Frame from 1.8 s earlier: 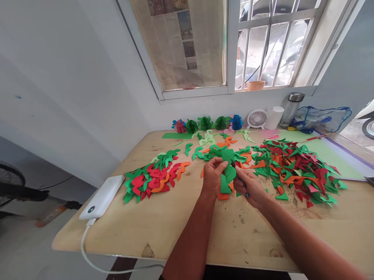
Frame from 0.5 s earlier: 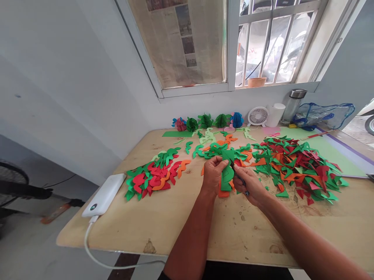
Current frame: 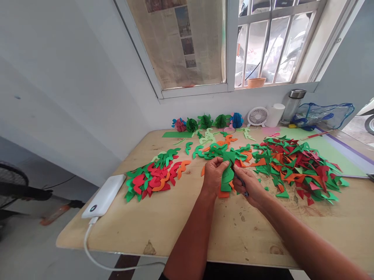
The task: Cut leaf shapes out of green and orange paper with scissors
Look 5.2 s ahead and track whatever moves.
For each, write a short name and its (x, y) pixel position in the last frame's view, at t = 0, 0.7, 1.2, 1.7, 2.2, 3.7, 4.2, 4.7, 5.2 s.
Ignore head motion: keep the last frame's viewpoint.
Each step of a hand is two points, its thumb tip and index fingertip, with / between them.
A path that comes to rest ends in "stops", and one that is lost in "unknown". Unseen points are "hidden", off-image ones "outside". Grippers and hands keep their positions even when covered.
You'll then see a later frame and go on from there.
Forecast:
small dark scissors: (239, 179) (238, 177) (237, 175) (236, 174) (236, 175) (235, 174) (235, 173) (233, 171) (241, 164)
green paper piece: (227, 166) (228, 166) (228, 168) (227, 168) (228, 171) (228, 172) (227, 172) (224, 173) (225, 167)
right hand: (233, 166)/(239, 178) (233, 166)/(240, 180) (233, 167)/(240, 179) (232, 167)/(238, 179) (233, 166)/(240, 178) (232, 166)/(239, 179) (232, 166)/(240, 180) (232, 167)/(234, 180) (240, 159)/(237, 170)

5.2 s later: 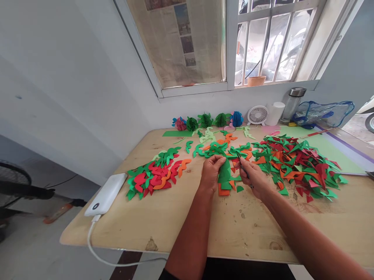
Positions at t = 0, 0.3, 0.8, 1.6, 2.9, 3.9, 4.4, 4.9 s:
small dark scissors: (241, 162) (237, 166) (246, 158) (244, 169) (244, 170) (246, 165) (249, 159) (242, 163)
green paper piece: (226, 165) (226, 163) (230, 159) (224, 152) (229, 156) (228, 156) (230, 156) (230, 161)
right hand: (240, 158)/(237, 168) (227, 172)/(235, 174) (241, 157)/(243, 166) (241, 158)/(237, 167) (243, 159)/(238, 169) (244, 158)/(238, 166) (241, 158)/(244, 164) (232, 167)/(239, 170)

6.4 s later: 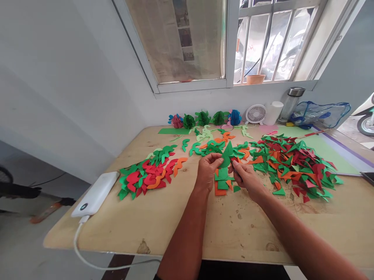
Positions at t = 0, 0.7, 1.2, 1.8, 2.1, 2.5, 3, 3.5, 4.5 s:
small dark scissors: (235, 167) (234, 168) (234, 168) (234, 166) (234, 165) (239, 165) (244, 159) (247, 158) (248, 158)
green paper piece: (227, 155) (228, 155) (228, 155) (228, 155) (227, 155) (229, 155) (234, 161) stops
left hand: (225, 160)/(222, 159) (225, 160)/(223, 159) (225, 159)/(223, 159) (226, 159)/(223, 159) (225, 159)/(222, 159) (227, 159)/(223, 159) (233, 163)/(230, 165) (230, 161)/(227, 162) (233, 162)/(228, 166)
right hand: (232, 160)/(231, 174) (232, 160)/(230, 174) (232, 160)/(231, 175) (231, 161)/(231, 175) (232, 160)/(231, 174) (237, 158)/(235, 168) (235, 163)/(241, 167) (238, 159)/(243, 166) (237, 159)/(243, 164)

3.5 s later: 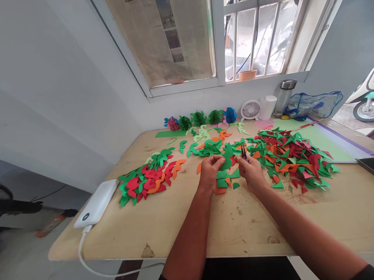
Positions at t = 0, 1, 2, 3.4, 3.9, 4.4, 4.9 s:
small dark scissors: (244, 154) (244, 154) (239, 166) (235, 171) (235, 170) (234, 167) (232, 166)
green paper piece: (227, 157) (229, 158) (220, 151) (222, 153) stops
left hand: (227, 159)/(224, 160) (230, 159)/(226, 164) (219, 154)/(218, 157) (226, 154)/(223, 155) stops
right hand: (234, 156)/(240, 162) (234, 157)/(240, 161) (236, 154)/(231, 164) (230, 159)/(231, 170) stops

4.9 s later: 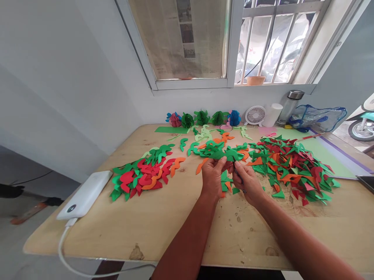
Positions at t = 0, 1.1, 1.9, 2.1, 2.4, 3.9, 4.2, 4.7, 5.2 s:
left hand: (229, 157)/(227, 158) (226, 157)/(223, 160) (225, 156)/(219, 162) (224, 156)/(218, 162) (224, 156)/(218, 162) (226, 159)/(222, 160) (225, 159)/(220, 159) (233, 162)/(227, 163) (234, 161)/(228, 166)

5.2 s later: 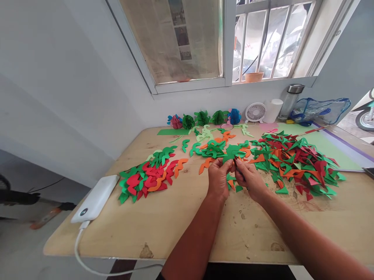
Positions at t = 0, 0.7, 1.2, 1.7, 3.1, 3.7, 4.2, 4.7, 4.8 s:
left hand: (235, 159)/(230, 164) (235, 159)/(230, 165) (236, 159)/(230, 165) (236, 160)/(230, 165) (231, 160)/(227, 162) stops

